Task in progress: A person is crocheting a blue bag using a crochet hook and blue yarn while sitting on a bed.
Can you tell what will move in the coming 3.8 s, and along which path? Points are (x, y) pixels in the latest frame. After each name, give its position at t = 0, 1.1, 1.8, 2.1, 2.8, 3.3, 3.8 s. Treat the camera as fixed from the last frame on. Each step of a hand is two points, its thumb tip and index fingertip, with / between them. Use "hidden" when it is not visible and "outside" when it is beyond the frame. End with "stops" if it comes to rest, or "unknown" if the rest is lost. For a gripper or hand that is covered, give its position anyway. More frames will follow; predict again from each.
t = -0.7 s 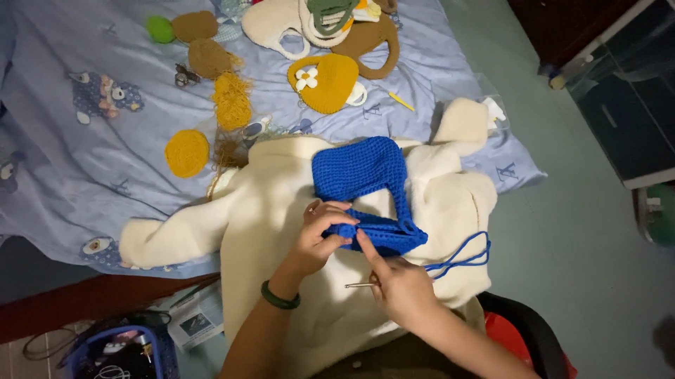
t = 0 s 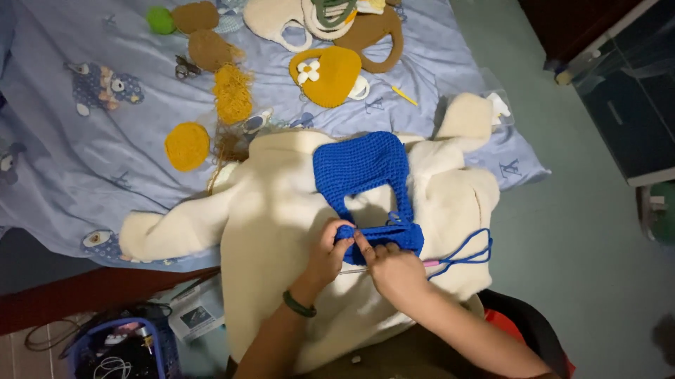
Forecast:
unfinished blue crochet bag: (381, 240) (359, 226) (363, 229) (364, 229) (362, 213) stops
crochet hook with pink handle: (388, 267) (378, 270) (377, 252) (378, 254) (375, 226) (362, 242) (370, 271)
left hand: (351, 233)/(352, 222) (337, 250)/(334, 233) (337, 236)/(336, 221) (338, 238)/(340, 219) (348, 201)/(334, 180) (343, 205)/(341, 194) (338, 207)/(338, 205)
right hand: (374, 259)/(359, 233) (365, 265)/(345, 243) (365, 248)/(343, 230) (367, 248)/(343, 230) (368, 227)/(353, 199) (355, 242)/(347, 210) (346, 279)/(334, 255)

